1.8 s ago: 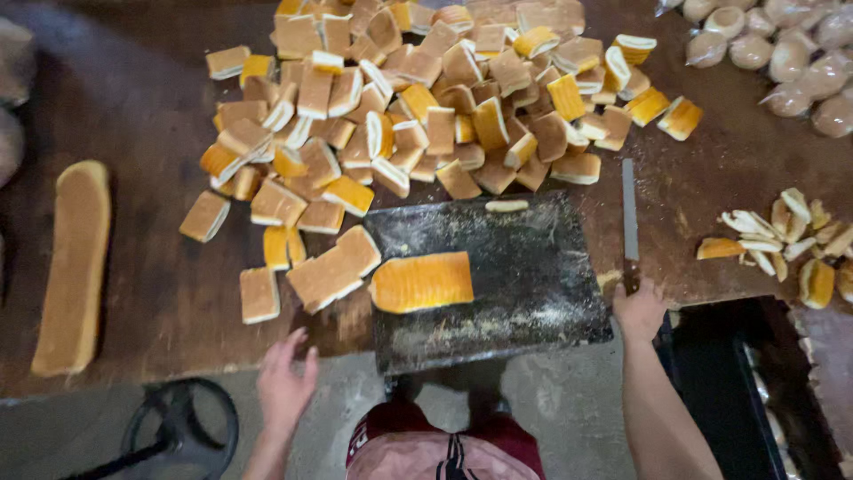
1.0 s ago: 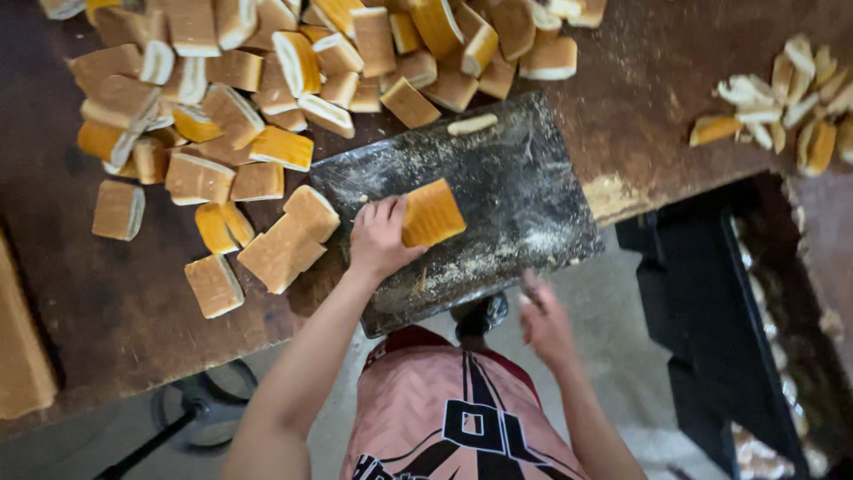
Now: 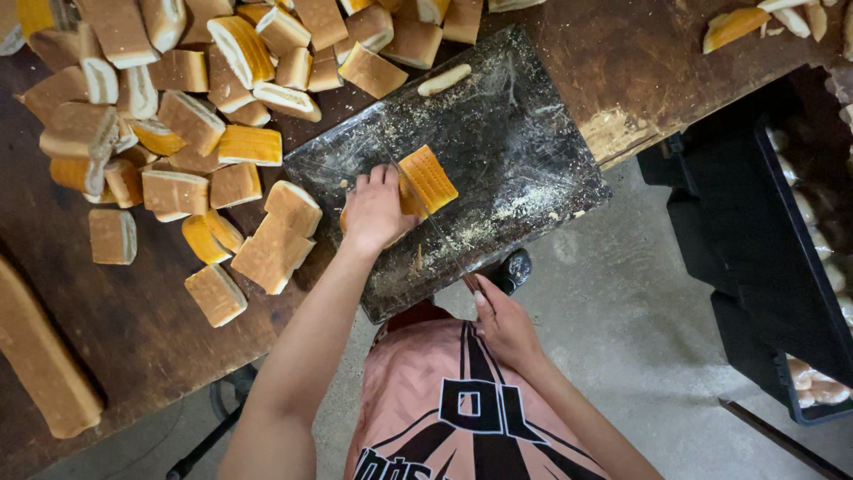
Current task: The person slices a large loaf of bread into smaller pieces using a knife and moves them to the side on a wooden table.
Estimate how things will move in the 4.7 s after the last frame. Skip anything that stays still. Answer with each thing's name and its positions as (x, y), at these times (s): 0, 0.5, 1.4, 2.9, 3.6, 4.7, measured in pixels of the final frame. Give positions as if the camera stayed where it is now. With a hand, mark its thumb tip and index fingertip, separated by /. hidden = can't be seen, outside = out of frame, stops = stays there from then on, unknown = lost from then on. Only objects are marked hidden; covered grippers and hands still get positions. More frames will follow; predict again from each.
long knife with wooden handle: (444, 244) (441, 244) (438, 242) (482, 292) (483, 250) (447, 248)
right hand: (479, 297)/(479, 275) (476, 296)/(475, 275) (476, 292)/(472, 275) (532, 364)/(527, 347) (518, 297)/(506, 280) (484, 312)/(481, 290)

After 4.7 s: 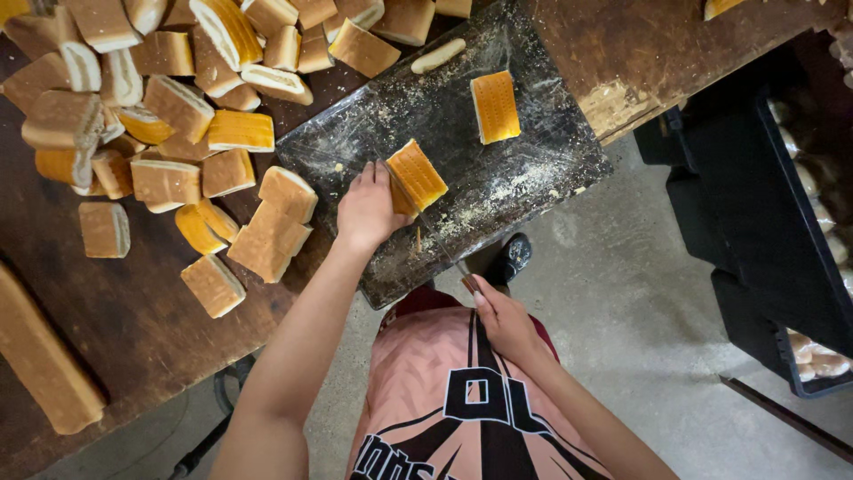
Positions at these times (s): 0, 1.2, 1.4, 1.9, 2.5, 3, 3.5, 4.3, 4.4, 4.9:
long knife with wooden handle: (440, 233) (433, 230) (427, 226) (460, 264) (454, 273) (431, 263) (424, 258) (427, 271) (421, 263) (428, 263)
short orange-crusted bread piece: (397, 185) (389, 189) (391, 194) (387, 194) (386, 206) (400, 202) (400, 203) (394, 207) stops
left hand: (407, 224)/(376, 160) (408, 222)/(379, 161) (409, 221)/(379, 163) (410, 221)/(377, 166) (393, 244)/(365, 195) (394, 234)/(375, 198) (392, 234)/(373, 203) (389, 230)/(374, 209) stops
right hand: (479, 297)/(476, 274) (478, 282)/(469, 263) (477, 283)/(465, 264) (506, 317)/(497, 298) (496, 327)/(487, 308) (471, 318)/(466, 296) (467, 319)/(465, 294) (469, 326)/(461, 303) (460, 314)/(452, 294) (467, 315)/(461, 294)

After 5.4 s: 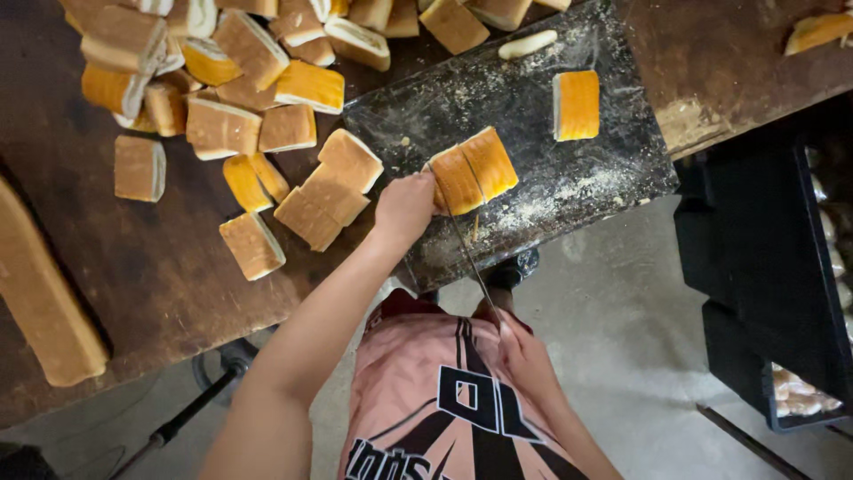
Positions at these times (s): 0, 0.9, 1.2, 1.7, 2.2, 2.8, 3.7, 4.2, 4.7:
long knife with wooden handle: (469, 260) (593, 240) (701, 183) outside (709, 136) (669, 44) stops
short orange-crusted bread piece: (456, 180) (471, 169) (471, 169) (471, 169) (471, 169) (441, 214) (355, 198) (206, 167) hidden
orange-crusted bread slice: (577, 105) (577, 105) (577, 105) (577, 105) (577, 105) (571, 135) (469, 185) (416, 189) hidden
orange-crusted bread slice: (489, 163) (489, 163) (489, 163) (489, 163) (489, 163) (489, 163) (495, 207) (427, 227) hidden
rounded bread heel: (435, 195) (426, 180) (402, 195) (780, 49) (830, 10) stops
left hand: (426, 194)/(423, 191) (442, 207)/(417, 163) (423, 212)/(388, 192) (788, 61)/(790, 15) (551, 256)/(556, 208) (457, 211)/(416, 176) (411, 209)/(380, 185) (288, 167)/(244, 153) (289, 234)/(265, 227)
right hand: (502, 322)/(498, 302) (613, 328)/(594, 344) (696, 292)/(679, 276) (798, 276)/(787, 253) (688, 232)/(705, 217) (562, 121)/(601, 93) (505, 203)/(503, 150) (460, 205)/(468, 161) outside

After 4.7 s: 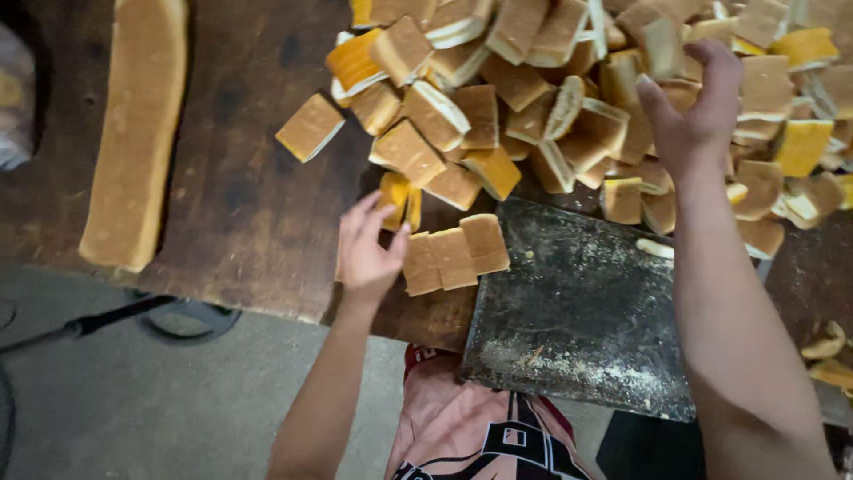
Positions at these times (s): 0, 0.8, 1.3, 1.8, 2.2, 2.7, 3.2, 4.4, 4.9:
long knife with wooden handle: (764, 269) (764, 269) (764, 269) (764, 269) (732, 286) (735, 278) (752, 309) (723, 254) outside
long flat bread loaf: (137, 127) (137, 127) (136, 125) (172, 164) (183, 180) (262, 277) (520, 311) (576, 271) (687, 293)
row of brown bread slices: (454, 255) (446, 242) (428, 229) stops
left hand: (405, 229)/(391, 209) (429, 288)/(422, 254) (149, 191)/(66, 180) (170, 182)/(128, 180) (176, 168)/(174, 164) (231, 297)/(237, 272) (456, 320)/(468, 267) (488, 259)/(478, 204) (523, 338)/(525, 305)
right hand: (644, 96)/(695, 59) (467, 274)/(473, 239) (540, 270)/(558, 245) (723, 356)/(749, 356) (690, 353)/(724, 351) (680, 325)/(714, 326) (676, 343)/(691, 346) (641, 275)/(655, 280) (762, 253)/(817, 215)

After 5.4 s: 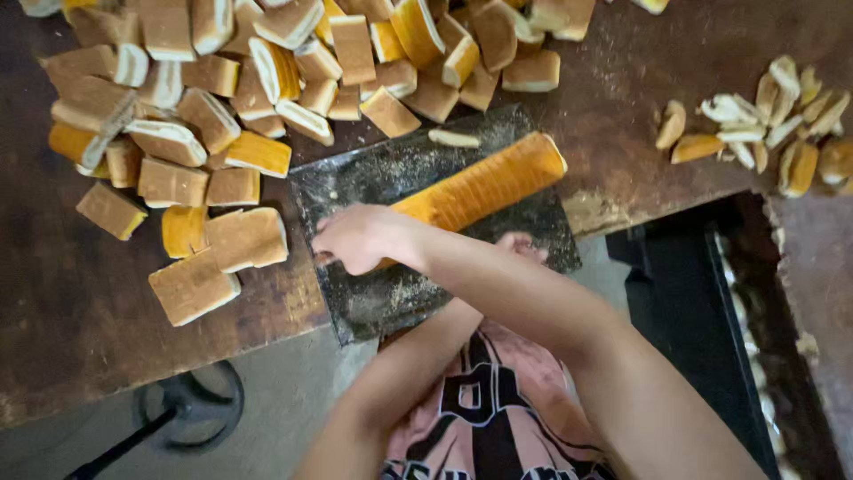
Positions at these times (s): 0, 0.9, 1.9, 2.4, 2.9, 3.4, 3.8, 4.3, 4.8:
long knife with wooden handle: (559, 129) (552, 252) (526, 240) (532, 253) (536, 259) (519, 232) (521, 241) (507, 224) (532, 307)
long flat bread loaf: (453, 200) (418, 207) (415, 217) (407, 215) (411, 216) (410, 216) (404, 215) stops
left hand: (545, 244)/(525, 224) (407, 249)/(394, 180) (506, 227)/(502, 168) (501, 228)/(497, 163) (499, 224)/(499, 164) (500, 227)/(498, 167) (495, 222)/(495, 170) (491, 213)/(492, 173) (507, 219)/(499, 181)
right hand: (350, 260)/(327, 260) (547, 330)/(546, 316) (542, 312)/(556, 283) (562, 329)/(561, 302) (565, 331)/(566, 304) (546, 300)/(547, 279) (546, 309)/(547, 288) (526, 280)/(528, 262) (559, 399)/(561, 376)

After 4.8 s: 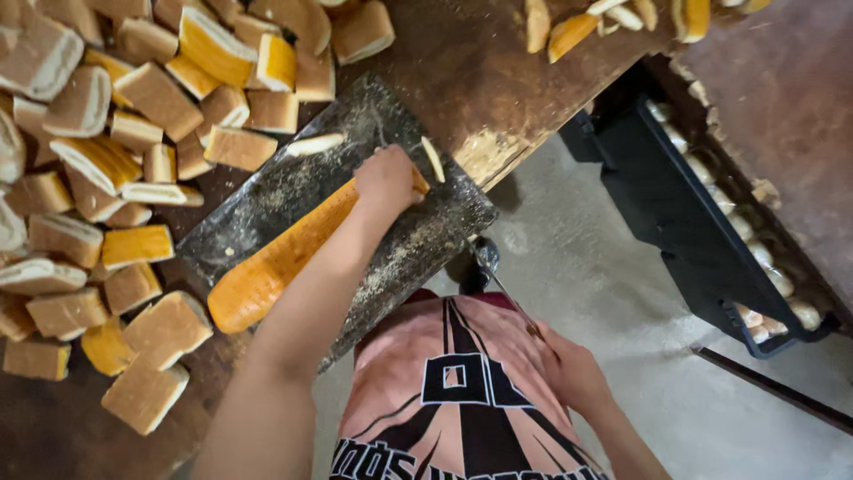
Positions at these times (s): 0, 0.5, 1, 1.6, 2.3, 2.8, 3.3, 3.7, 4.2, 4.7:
long knife with wooden handle: (486, 267) (619, 227) (648, 209) (583, 200) (433, 258) (434, 252) (435, 255) (432, 248) (433, 250) (426, 233)
long flat bread loaf: (313, 243) (332, 256) stops
thin bread sliver: (433, 159) (473, 178) hidden hidden hidden hidden hidden hidden hidden hidden
left hand: (420, 196)/(397, 162) (470, 188)/(465, 170) (365, 157)/(357, 153) (346, 213)/(319, 168) (409, 235)/(381, 181) (408, 234)/(379, 186) (409, 232)/(377, 180) (409, 229)/(378, 182) (412, 229)/(380, 181) (407, 226)/(380, 189)
right hand: (543, 345)/(539, 321) (619, 320)/(620, 294) (644, 304)/(643, 278) (589, 293)/(589, 270) (466, 312)/(469, 284) (473, 310)/(472, 284) (471, 315)/(471, 285) (467, 305)/(465, 277) (467, 315)/(468, 288) (458, 284)/(457, 264)

